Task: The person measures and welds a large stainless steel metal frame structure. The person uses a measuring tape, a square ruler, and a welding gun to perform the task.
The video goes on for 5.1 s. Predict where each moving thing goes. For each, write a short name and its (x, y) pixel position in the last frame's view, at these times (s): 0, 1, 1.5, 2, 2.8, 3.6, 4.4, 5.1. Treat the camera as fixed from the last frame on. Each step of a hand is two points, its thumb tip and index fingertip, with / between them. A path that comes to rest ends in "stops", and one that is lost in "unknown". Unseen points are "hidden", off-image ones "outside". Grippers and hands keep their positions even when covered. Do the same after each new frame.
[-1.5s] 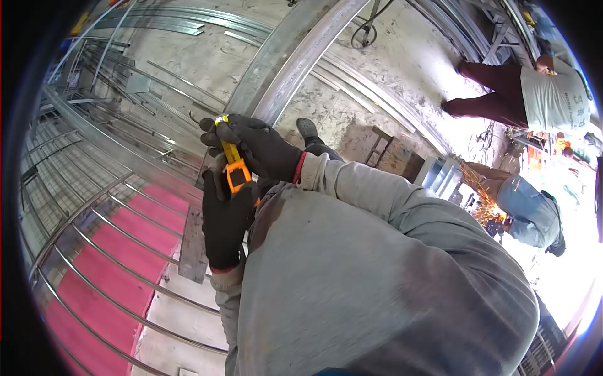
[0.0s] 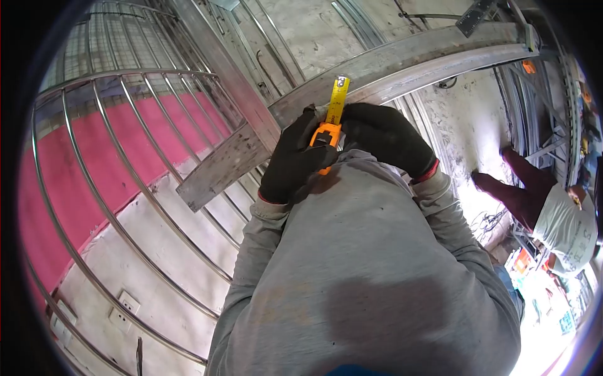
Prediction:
orange tape measure: (326, 141) (344, 144) (342, 136) (283, 184) (259, 193) (334, 66) (409, 13) (190, 150)
left hand: (335, 149)/(335, 120) (357, 160)/(340, 121) (355, 153)/(342, 125) (297, 192)/(285, 163) (264, 175)/(267, 168) (366, 45)/(357, 47) (438, 13)/(425, 15) (207, 110)/(213, 116)
right hand: (350, 133)/(341, 119) (373, 93)/(358, 99) (371, 82)/(352, 94) (376, 71)/(358, 86) (379, 78)/(358, 84) (374, 82)/(359, 76) (371, 79)/(357, 77) (369, 66)/(358, 70)

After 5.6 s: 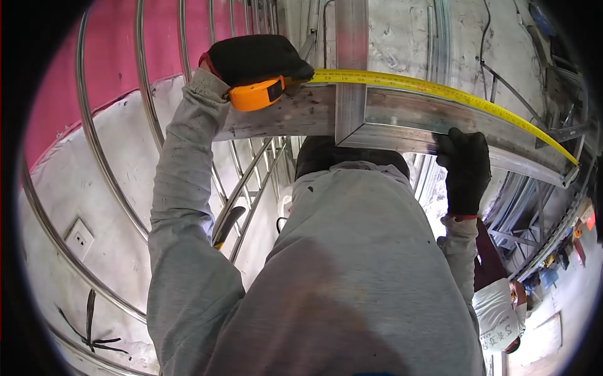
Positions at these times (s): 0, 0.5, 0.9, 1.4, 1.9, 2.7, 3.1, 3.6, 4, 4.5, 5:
orange tape measure: (256, 94) (254, 88) (253, 89) (254, 95) (254, 94) (255, 95) (254, 96) (254, 95) (256, 95) (260, 85) (258, 80)
left hand: (280, 76)/(305, 69) (279, 77)/(303, 70) (281, 81)/(302, 72) (286, 80)/(301, 74) (305, 77)/(290, 77) (307, 79)/(290, 80) (305, 81)/(289, 85) (304, 81)/(288, 83) (300, 79)/(292, 79) (289, 74)/(305, 69) (293, 82)/(298, 77)
right hand: (481, 142)/(464, 133) (479, 143)/(464, 134) (479, 143)/(463, 135) (424, 147)/(436, 131) (395, 150)/(389, 131) (370, 146)/(369, 137) (352, 151)/(337, 143) (355, 141)/(330, 133) (349, 146)/(336, 136) stops

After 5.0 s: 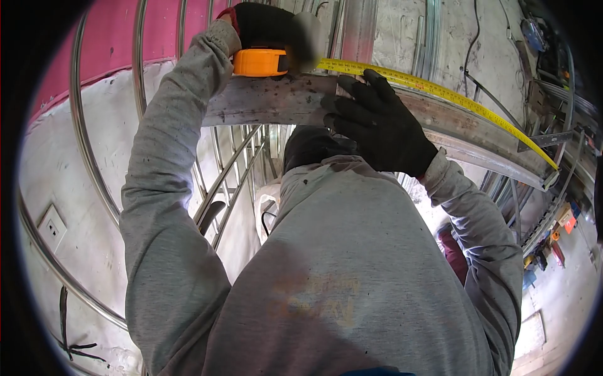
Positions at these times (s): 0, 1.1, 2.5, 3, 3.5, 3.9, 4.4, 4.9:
orange tape measure: (260, 62) (261, 66) (310, 168) (344, 184) (298, 195) (281, 219) (241, 123) (241, 118)
left hand: (297, 67)/(300, 64) (318, 59)/(307, 61) (351, 159)/(334, 144) (375, 140)/(370, 138) (262, 136)/(289, 124) (204, 191)/(254, 143) (209, 94)/(207, 92) (213, 118)/(212, 114)
right hand: (348, 135)/(337, 121) (350, 131)/(334, 122) (358, 140)/(343, 130) (351, 144)/(339, 132) (359, 146)/(347, 137) (354, 142)/(341, 131) (358, 134)/(332, 130) (357, 131)/(331, 127)

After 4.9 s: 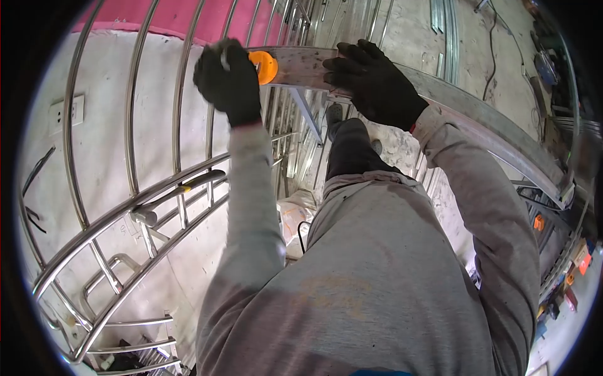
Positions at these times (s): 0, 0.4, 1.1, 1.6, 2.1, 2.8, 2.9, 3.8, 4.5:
left hand: (238, 46)/(238, 49) (318, 98)/(327, 93) (347, 101)/(336, 86) (308, 83)/(328, 80) (312, 84)/(330, 83) (327, 82)/(347, 85) (330, 83)/(346, 86) (320, 87)/(332, 83) (306, 82)/(320, 77)
right hand: (357, 88)/(331, 76) (355, 89)/(332, 79) (348, 93)/(335, 77) (487, 127)/(504, 103) (486, 189)/(501, 178) (392, 228)/(394, 225) (388, 233)/(390, 230) (427, 206)/(432, 204) (560, 213)/(564, 217)

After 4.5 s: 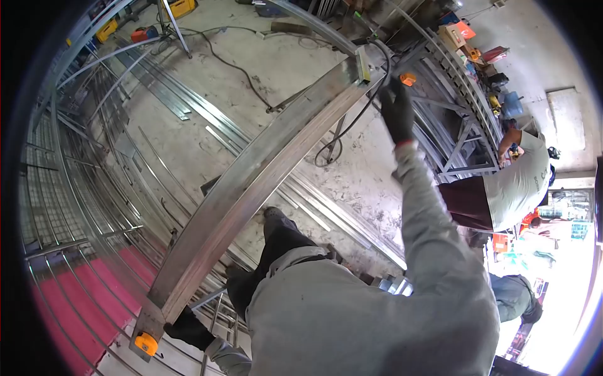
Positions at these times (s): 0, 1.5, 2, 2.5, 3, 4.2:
black welding electrode holder with cable: (388, 77) (543, 119) (502, 93) hidden hidden (223, 370)
right hand: (380, 89)/(389, 80) (530, 142)/(532, 134) (491, 102)/(496, 108) unknown

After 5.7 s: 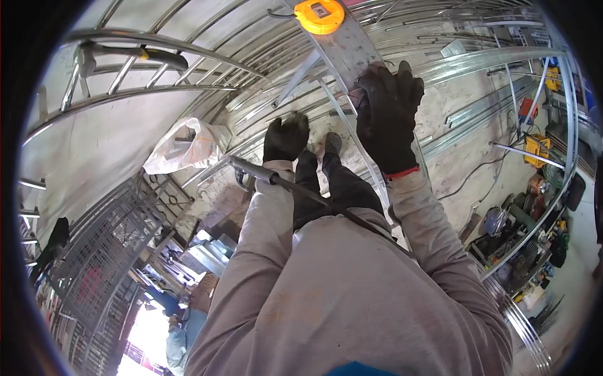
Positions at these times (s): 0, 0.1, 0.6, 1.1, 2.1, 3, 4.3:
black welding electrode holder with cable: (254, 172) (257, 178) (246, 170) (282, 169) (251, 190) (283, 195) (287, 195)
left hand: (294, 117)/(304, 116) (283, 136)/(290, 135) (252, 158)/(263, 153) (269, 156)/(283, 156) (260, 203)/(272, 193) (289, 222)/(283, 215) (292, 223)/(288, 217)

